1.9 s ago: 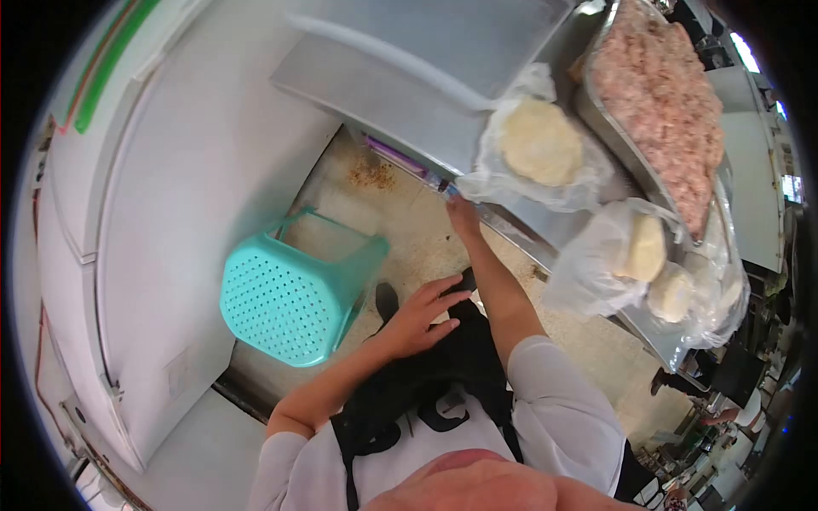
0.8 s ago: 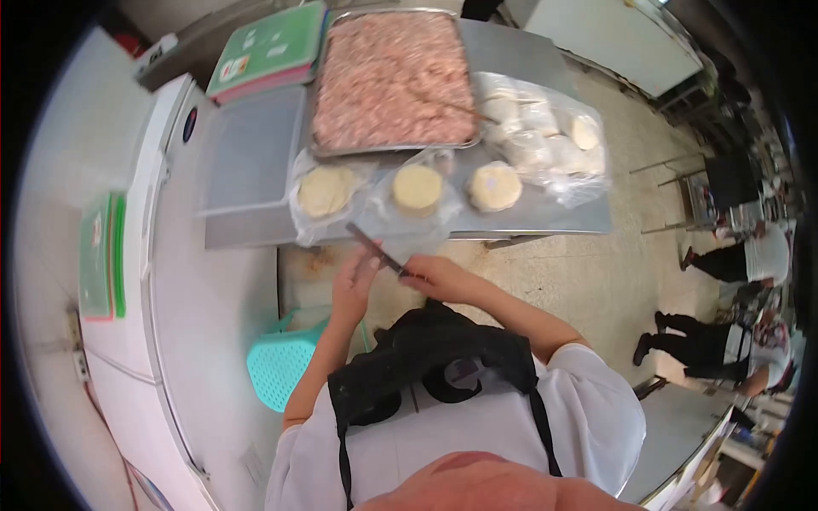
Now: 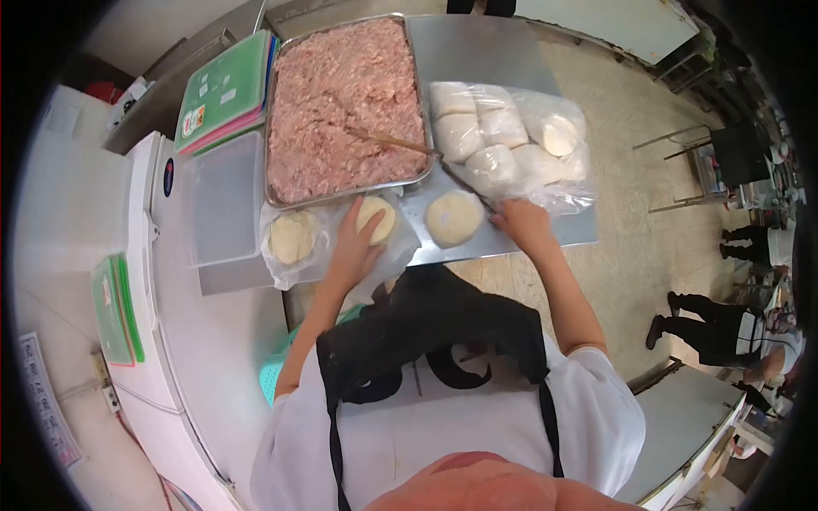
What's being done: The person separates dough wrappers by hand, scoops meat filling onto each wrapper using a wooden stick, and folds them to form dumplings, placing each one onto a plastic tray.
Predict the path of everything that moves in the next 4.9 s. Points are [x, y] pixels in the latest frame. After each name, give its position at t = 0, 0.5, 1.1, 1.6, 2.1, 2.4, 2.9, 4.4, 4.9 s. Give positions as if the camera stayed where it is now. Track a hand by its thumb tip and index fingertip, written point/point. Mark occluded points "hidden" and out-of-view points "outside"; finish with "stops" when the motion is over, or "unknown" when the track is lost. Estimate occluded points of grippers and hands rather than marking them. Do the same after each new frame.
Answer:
dark-handled knife: [468, 187] [473, 191] [445, 176] hidden hidden hidden hidden hidden hidden
loose uneven stack of dough wrappers: [293, 238] [293, 238] [293, 238] [293, 238] [293, 238] [293, 231] [293, 231] [250, 212] [370, 196]
neat round stack of dough wrappers: [376, 218] [373, 221] [374, 220] [367, 221] [368, 217] [355, 220] [353, 223] [295, 247] [353, 225]
translucent plastic bag liner: [390, 249] [391, 248] [387, 250] [379, 250] [378, 249] [338, 250] [332, 251] [333, 265] [333, 265]
left hand: [381, 248]/[382, 212] [374, 256]/[364, 211] [361, 255]/[349, 214] [358, 255]/[338, 212] [351, 255]/[336, 218] [296, 243]/[291, 229] [308, 247]/[294, 223] [235, 220]/[238, 199] [372, 241]/[360, 206]
right hand: [500, 215]/[507, 212] [497, 221]/[500, 217] [460, 162]/[466, 145] [385, 250]/[380, 212] [399, 240]/[395, 193] [361, 238]/[361, 195] [356, 248]/[350, 205] [258, 224]/[254, 203] [371, 197]/[376, 170]

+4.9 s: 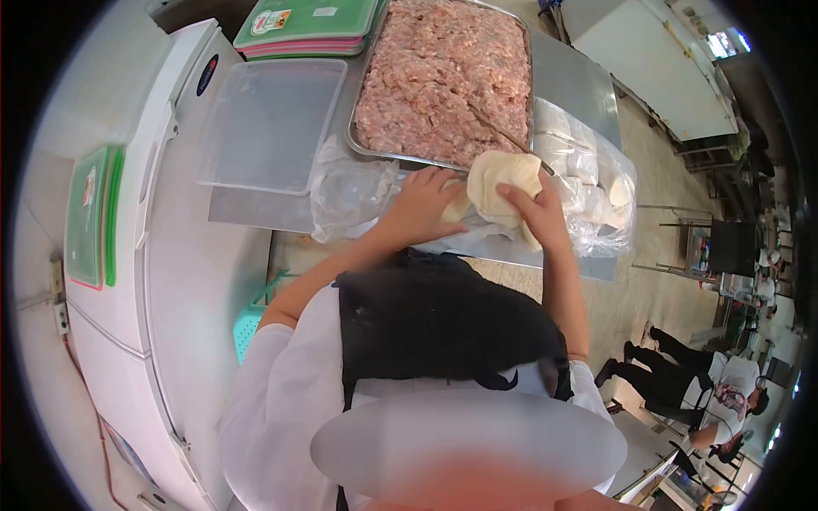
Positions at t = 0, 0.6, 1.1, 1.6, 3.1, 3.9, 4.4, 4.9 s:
loose uneven stack of dough wrappers: [502, 185] [484, 218] [491, 214] [450, 202] [469, 219] [469, 219] [459, 206] [456, 205]
neat round stack of dough wrappers: [452, 202] [421, 196] [424, 202] [405, 205] [418, 194] [418, 194] [440, 195] [441, 190]
small thin white plastic bag: [349, 192] [349, 192] [349, 192] [349, 192] [489, 171] [544, 225] [533, 222] [523, 220]
translucent plastic bag liner: [473, 239] [473, 239] [473, 239] [473, 239] [473, 239] [473, 239] [438, 237] [445, 232]
left hand: [462, 223]/[464, 186] [387, 197]/[388, 179] [418, 227]/[409, 205] [411, 196]/[411, 176] [464, 207]/[476, 193] [334, 171]/[328, 147] [426, 213]/[420, 168] [422, 219]/[425, 179]
right hand: [504, 187]/[508, 163] [487, 224]/[486, 202] [493, 217]/[494, 197] [452, 204]/[455, 183] [480, 169]/[457, 147] [539, 197]/[539, 195] [450, 222]/[472, 192] [509, 221]/[502, 209]

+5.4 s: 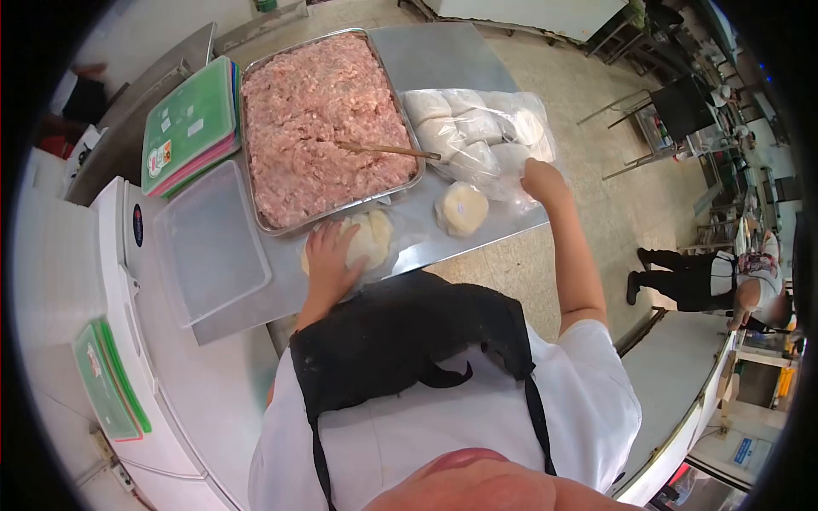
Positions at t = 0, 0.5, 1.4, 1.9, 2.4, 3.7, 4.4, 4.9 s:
sealed round wrapper pack with label: [461, 208] [461, 208] [439, 196] [428, 203] stops
small thin white plastic bag: [484, 189] [542, 161] [501, 214] [483, 295] [482, 351] hidden hidden hidden
translucent plastic bag liner: [390, 249] [387, 256] [358, 288] [358, 288] [358, 288] [370, 281] [370, 264] [370, 264]
wooden stick: [390, 149] [390, 149] [390, 149] [390, 149] [390, 149] [390, 149] [368, 148] [348, 164]
single round dough wrapper: hidden hidden hidden hidden hidden hidden [317, 252] [294, 232]
left hand: [364, 259]/[356, 228] [364, 260]/[355, 227] [425, 226]/[438, 205] [347, 336]/[341, 321] [333, 456]/[334, 452] [327, 267]/[315, 256] [335, 256]/[331, 254] [271, 223]/[282, 216]
right hand: [527, 175]/[529, 173] [528, 174]/[528, 164] [483, 223]/[479, 216] [478, 271]/[465, 260] [473, 337]/[470, 338] [393, 243]/[384, 235] [385, 163]/[376, 150] [371, 170]/[368, 159]

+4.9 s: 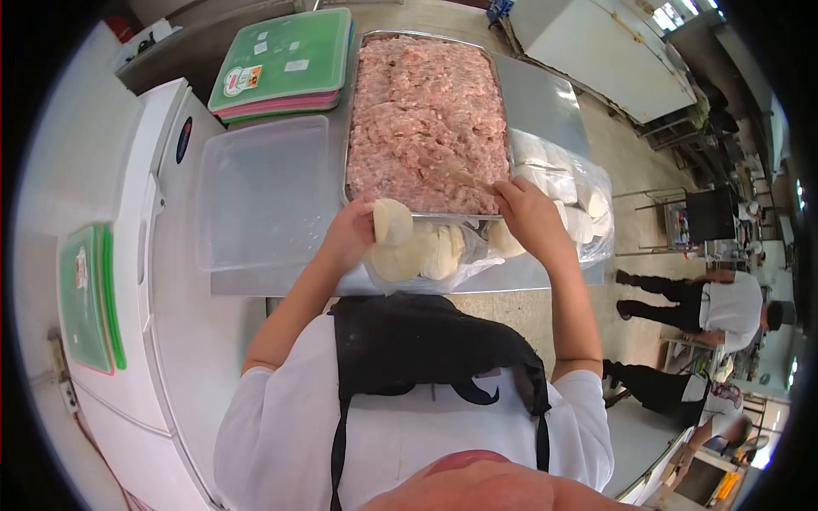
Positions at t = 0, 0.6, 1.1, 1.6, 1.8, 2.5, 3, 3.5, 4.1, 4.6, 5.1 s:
wooden stick: [476, 183] [434, 190] [416, 194] [447, 158] [415, 181] [404, 201] [402, 165] [462, 149] [435, 172] [396, 158] [436, 178]
single round dough wrapper: [391, 221] [359, 249] [346, 251] [333, 247] [336, 239] [332, 222] [335, 220] [331, 226] [358, 235] [342, 242] [344, 239]
left hand: [371, 202]/[383, 200] [354, 237]/[361, 222] [326, 238]/[340, 233] [318, 232]/[331, 230] [322, 226]/[335, 222] [324, 218]/[332, 218] [325, 214]/[333, 216] [320, 217]/[329, 219] [346, 225]/[356, 225] [330, 234]/[340, 234] [333, 232]/[343, 232]
right hand: [499, 199]/[498, 188] [456, 198]/[457, 198] [427, 190]/[429, 188] [471, 166]/[472, 167] [427, 179]/[428, 179] [421, 209]/[421, 205] [426, 188]/[433, 186] [500, 157]/[509, 161] [448, 181]/[448, 181] [411, 153]/[413, 155] [460, 193]/[461, 191]

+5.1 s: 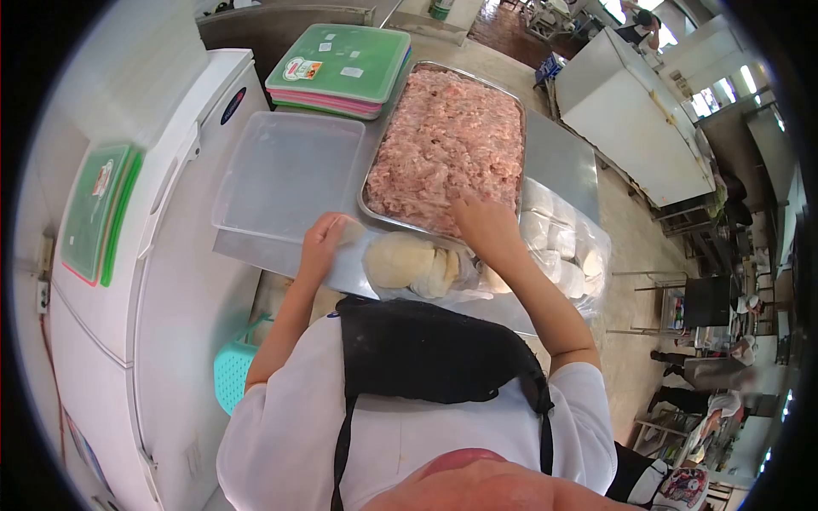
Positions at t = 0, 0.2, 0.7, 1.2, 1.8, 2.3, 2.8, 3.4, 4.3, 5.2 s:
wooden stick: [446, 198] [481, 187] [458, 236] [499, 226] [509, 227] [499, 227] [481, 159] [520, 153] [511, 229] [484, 221]
single round dough wrapper: [350, 231] [366, 225] [384, 234] [412, 248] [447, 255] [449, 245] [441, 247] [416, 242] [423, 230] [440, 283]
left hand: [343, 221]/[351, 225] [357, 215]/[364, 218] [375, 221]/[384, 225] [405, 232]/[411, 234] [441, 240]/[445, 241] [444, 230]/[444, 231] [432, 235]/[435, 236] [409, 228]/[413, 230] [420, 217]/[429, 224] [441, 282]/[445, 281]
right hand: [464, 215]/[465, 214] [495, 197]/[496, 198] [492, 244]/[497, 244] [528, 232]/[535, 234] [534, 230]/[537, 226] [521, 223]/[526, 217] [508, 160]/[509, 160] [562, 162]/[569, 169] [533, 239]/[534, 243] [510, 229]/[510, 232]

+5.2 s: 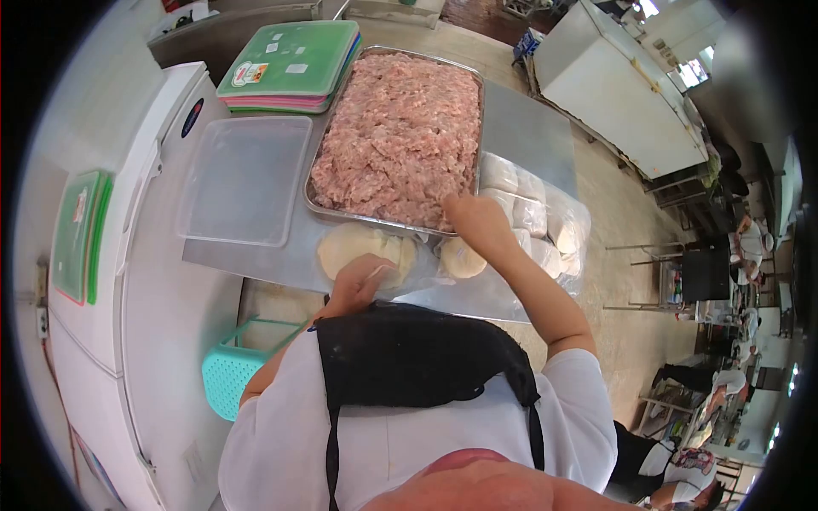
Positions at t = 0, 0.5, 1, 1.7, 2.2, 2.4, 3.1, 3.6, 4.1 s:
wooden stick: [436, 203] [444, 187] [456, 191] [474, 204] stops
single round dough wrapper: [383, 273] [372, 287] [342, 289] [342, 326] [373, 313] [380, 317] [401, 308] [425, 271] [400, 280]
left hand: [384, 272]/[389, 270] [375, 284]/[379, 278] [337, 283]/[343, 280] [329, 320]/[339, 315] [360, 306]/[370, 304] [367, 308]/[376, 305] [390, 298]/[399, 296] [426, 270]/[430, 264] [395, 269]/[405, 275]
right hand: [459, 209]/[461, 212] [461, 199]/[463, 200] [460, 190]/[458, 174] [463, 295]/[432, 303] [456, 306]/[420, 303] [446, 300]/[430, 291] [440, 297]/[422, 296] [453, 280]/[441, 288] [423, 288]/[411, 301]

